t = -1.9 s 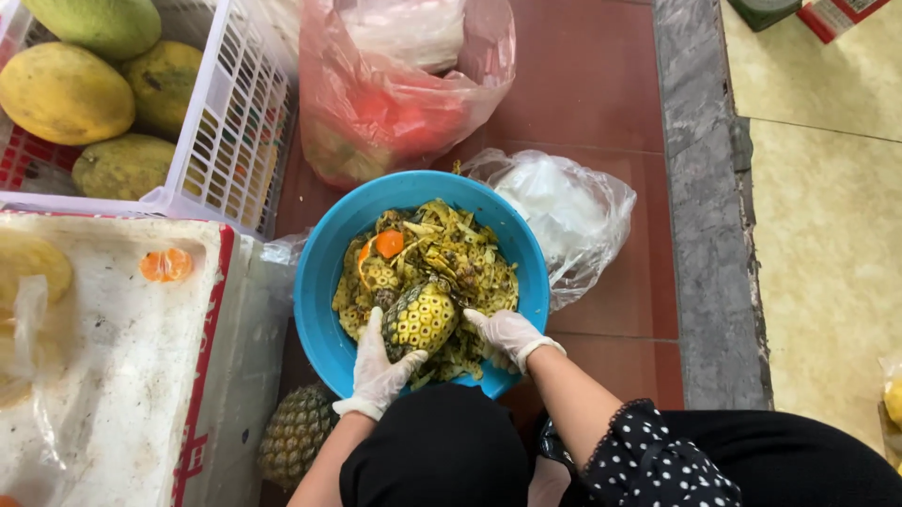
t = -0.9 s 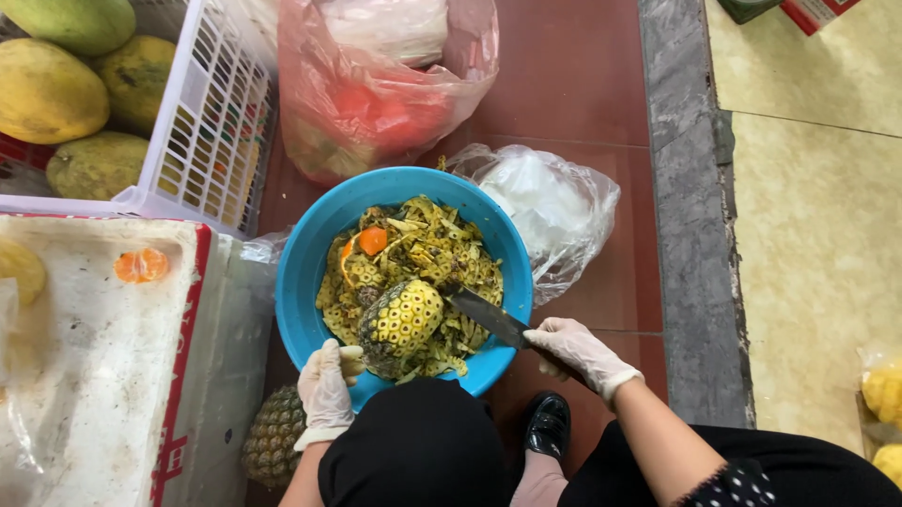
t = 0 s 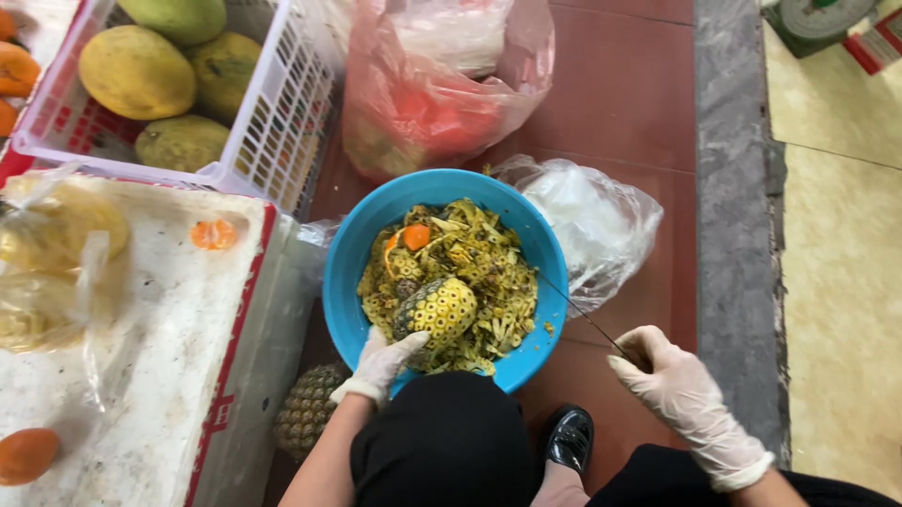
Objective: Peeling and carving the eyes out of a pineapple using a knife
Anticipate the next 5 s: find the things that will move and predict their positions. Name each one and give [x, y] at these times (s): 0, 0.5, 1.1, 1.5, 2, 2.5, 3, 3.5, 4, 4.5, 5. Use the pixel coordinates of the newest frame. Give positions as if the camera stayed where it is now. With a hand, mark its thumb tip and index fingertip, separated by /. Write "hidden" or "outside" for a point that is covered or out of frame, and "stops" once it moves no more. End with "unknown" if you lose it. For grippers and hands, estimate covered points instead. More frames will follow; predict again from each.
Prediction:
partly peeled pineapple: [435, 313] [448, 291] [449, 287] [449, 297] [453, 295] [448, 296] [440, 303] [436, 307] [437, 304] [411, 304] [396, 268]
large dark knife: [595, 327] [514, 308] [487, 324] [470, 275] [479, 304] [481, 311] [484, 314] [475, 298] [495, 312] [503, 304] [516, 293]
left hand: [425, 333]/[375, 326] [472, 317]/[433, 267] [453, 310]/[419, 266] [469, 314]/[424, 270] [468, 311]/[425, 268] [461, 318]/[421, 274] [457, 318]/[412, 273] [446, 328]/[405, 284] [436, 313]/[408, 286] [387, 321]/[388, 295] [386, 280]/[370, 250]
right hand: [613, 361]/[616, 351] [522, 340]/[528, 349] [499, 346]/[523, 355] [476, 286]/[494, 327] [483, 316]/[505, 339] [514, 338]/[499, 333] [489, 319]/[511, 369] [482, 311]/[497, 366] [501, 319]/[510, 379] [510, 301]/[511, 365] [524, 297]/[518, 354]

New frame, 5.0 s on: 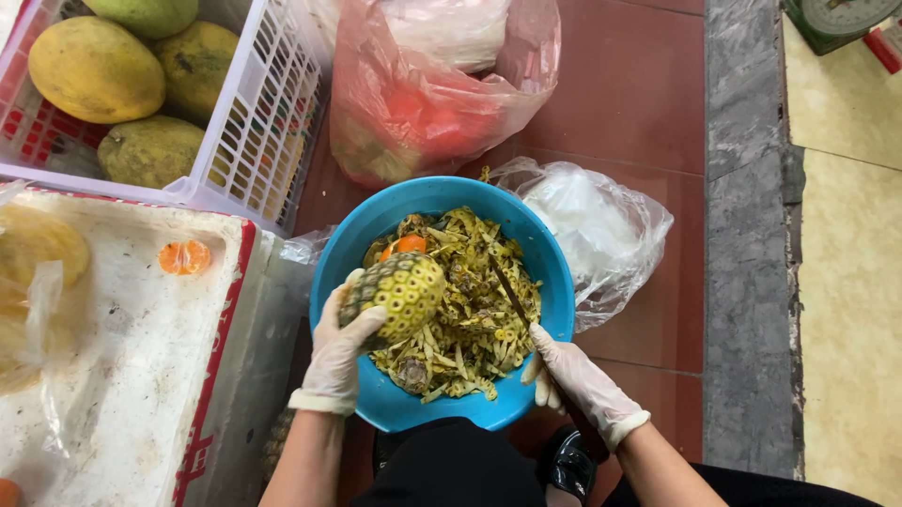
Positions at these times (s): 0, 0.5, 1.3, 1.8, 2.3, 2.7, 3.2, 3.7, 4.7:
partly peeled pineapple: [393, 296] [432, 283] [437, 278] [441, 281] [434, 288] [433, 292] [431, 300] [432, 301] [454, 300]
large dark knife: [523, 317] [489, 320] [459, 301] [470, 307] [475, 304] [469, 292] [470, 284] [477, 298] [473, 270]
left hand: [382, 312]/[363, 272] [459, 309]/[401, 248] [445, 265]/[428, 263] [459, 303]/[409, 255] [454, 313]/[405, 260] [451, 319]/[402, 262] [445, 324]/[397, 264] [447, 330]/[401, 265] [472, 332]/[425, 263]
right hand: [532, 322]/[525, 383] [497, 344]/[510, 366] [466, 321]/[500, 332] [475, 323]/[502, 348] [476, 314]/[501, 352] [472, 299]/[490, 345] [473, 293]/[478, 345] [485, 305]/[484, 356] [484, 292]/[504, 334]

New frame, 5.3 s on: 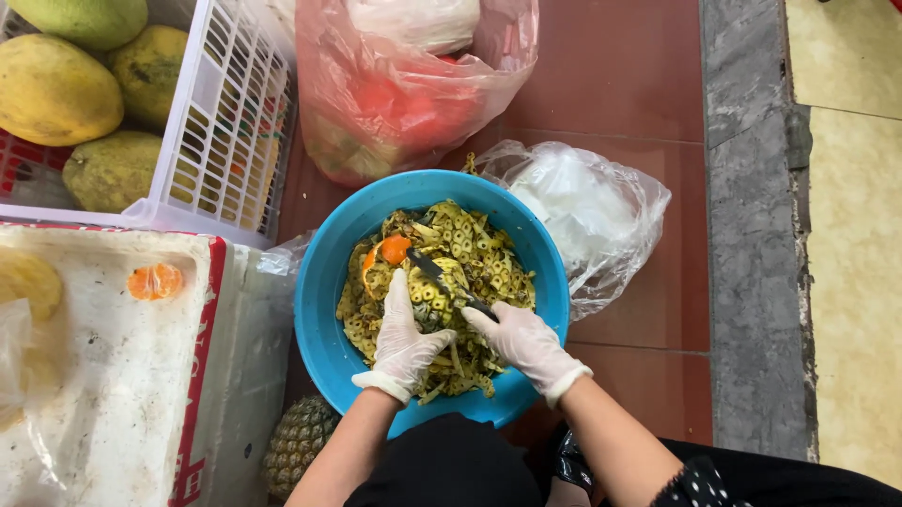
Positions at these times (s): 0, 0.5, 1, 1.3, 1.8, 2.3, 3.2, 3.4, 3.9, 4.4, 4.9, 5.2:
partly peeled pineapple: [435, 294] [432, 301] [422, 304] [421, 314] [427, 287] [435, 285] [426, 296] [425, 298] [421, 308] [420, 295] [427, 281] [427, 286]
large dark knife: [454, 290] [453, 271] [456, 282] [452, 275] [471, 313] [460, 300] [459, 295] [461, 297] [459, 287] [491, 308] [461, 324] [469, 283]
left hand: [453, 328]/[399, 264] [450, 338]/[395, 272] [437, 340]/[383, 274] [438, 349]/[384, 282] [452, 319]/[388, 271] [453, 318]/[394, 269] [447, 326]/[387, 272] [445, 332]/[387, 273] [440, 346]/[385, 279] [445, 325]/[381, 277] [445, 313]/[393, 259] [445, 311]/[392, 258]
right hand: [464, 312]/[493, 329] [462, 290]/[486, 324] [466, 289]/[489, 328] [455, 286]/[471, 338] [496, 339]/[513, 370] [464, 320]/[499, 336] [468, 311]/[494, 343] [470, 315]/[496, 338] [468, 298]/[484, 341] [504, 315]/[498, 361] [470, 351]/[502, 357] [478, 294]/[487, 342]

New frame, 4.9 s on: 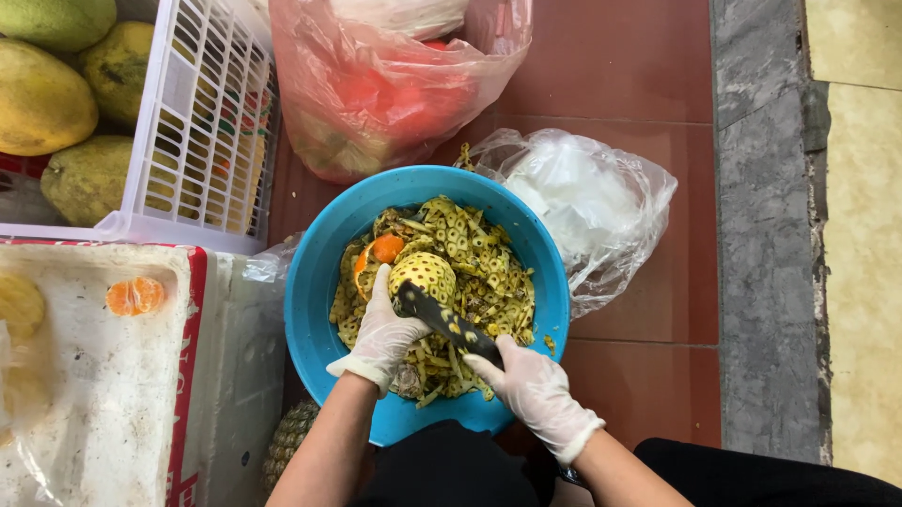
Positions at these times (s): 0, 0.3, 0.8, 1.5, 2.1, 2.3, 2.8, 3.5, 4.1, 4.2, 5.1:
partly peeled pineapple: [420, 286] [420, 292] [419, 286] [416, 292] [418, 295] [416, 297] [414, 300] [421, 316] stops
large dark knife: [458, 328] [464, 288] [444, 304] [461, 283] [450, 295] [469, 287] [454, 283] [465, 315] [465, 308] stops
left hand: [440, 320]/[385, 263] [439, 319]/[384, 263] [438, 319]/[382, 267] [446, 323]/[390, 267] [443, 330]/[389, 269] [444, 329]/[388, 268] [443, 329]/[390, 271] [431, 371]/[393, 294] stops
right hand: [467, 357]/[501, 361] [474, 299]/[484, 348] [450, 329]/[476, 346] [468, 285]/[464, 340] [451, 314]/[483, 338] [474, 301]/[486, 342] [461, 299]/[475, 342] [480, 338]/[509, 355] [475, 327]/[505, 349] stops

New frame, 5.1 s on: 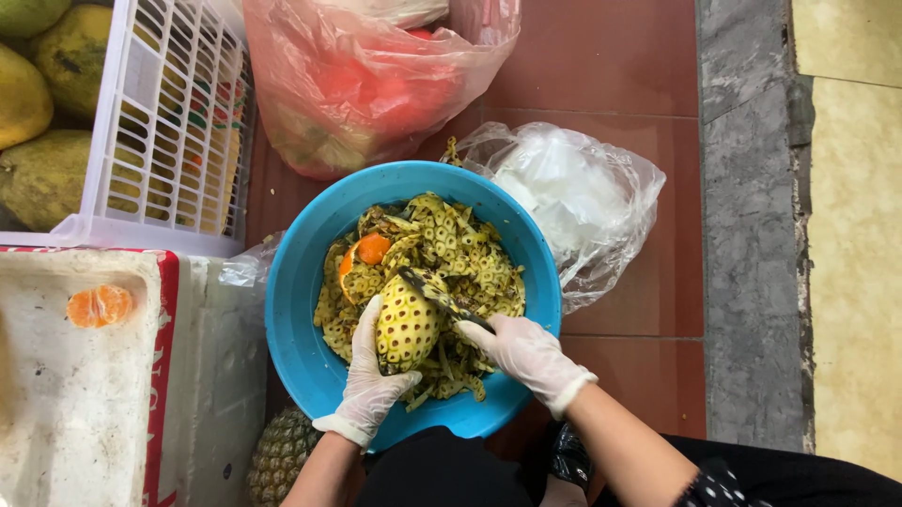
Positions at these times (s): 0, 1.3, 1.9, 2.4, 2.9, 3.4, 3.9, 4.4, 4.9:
partly peeled pineapple: [409, 323] [425, 289] [423, 293] [418, 305] [412, 307] [416, 290] [416, 291] [415, 290] [424, 286]
large dark knife: [450, 306] [466, 334] [465, 311] [461, 296] [473, 289] [466, 321] [493, 299] [461, 275] [463, 335]
left hand: [415, 378]/[378, 300] [428, 330]/[381, 267] [439, 335]/[378, 268] [433, 346]/[375, 278] [419, 356]/[370, 287] [427, 329]/[373, 269] [435, 328]/[377, 269] [431, 326]/[378, 265] [421, 325]/[376, 260]
right hand: [459, 323]/[493, 348] [479, 365]/[519, 356] [474, 331]/[508, 342] [471, 314]/[499, 340] [485, 281]/[477, 348] [477, 348]/[504, 359] [498, 306]/[496, 352] [471, 299]/[486, 336] [479, 367]/[515, 361]

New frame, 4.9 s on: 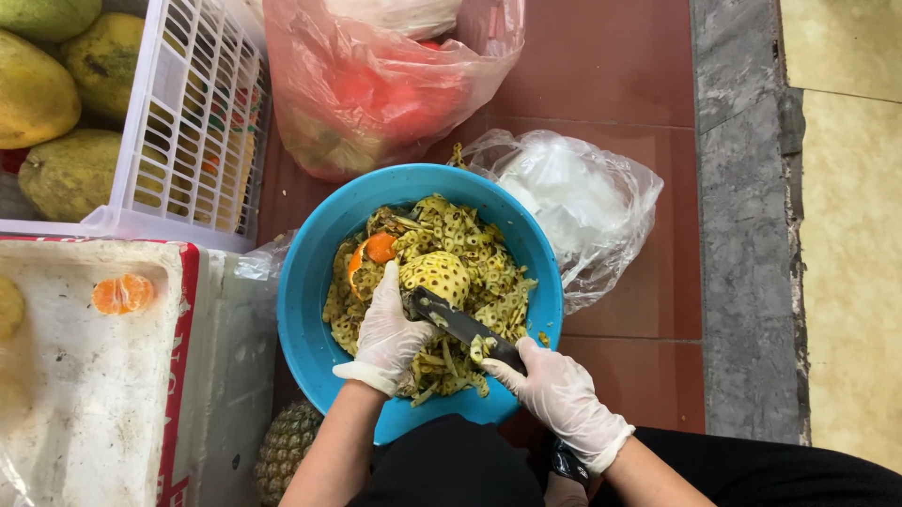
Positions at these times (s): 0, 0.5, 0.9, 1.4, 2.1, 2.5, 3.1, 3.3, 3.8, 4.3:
partly peeled pineapple: [433, 284] [435, 292] [436, 299] [434, 296] [425, 310] stops
large dark knife: [471, 332] [472, 290] [461, 279] [468, 302] [462, 290] [475, 291] [538, 321] [576, 335] [559, 303] [537, 266]
left hand: [430, 322]/[388, 259] [449, 327]/[395, 269] [454, 332]/[400, 270] [450, 335]/[394, 274] [443, 349]/[389, 284] [438, 356]/[385, 292] [442, 353]/[389, 293] stops
right hand: [486, 363]/[520, 358] [487, 319]/[515, 352] [466, 298]/[499, 331] [470, 324]/[504, 344] [474, 307]/[511, 342] [480, 286]/[499, 339] [550, 312]/[568, 365] [579, 329]/[613, 374] [608, 341]/[573, 299] [572, 317]/[547, 260]

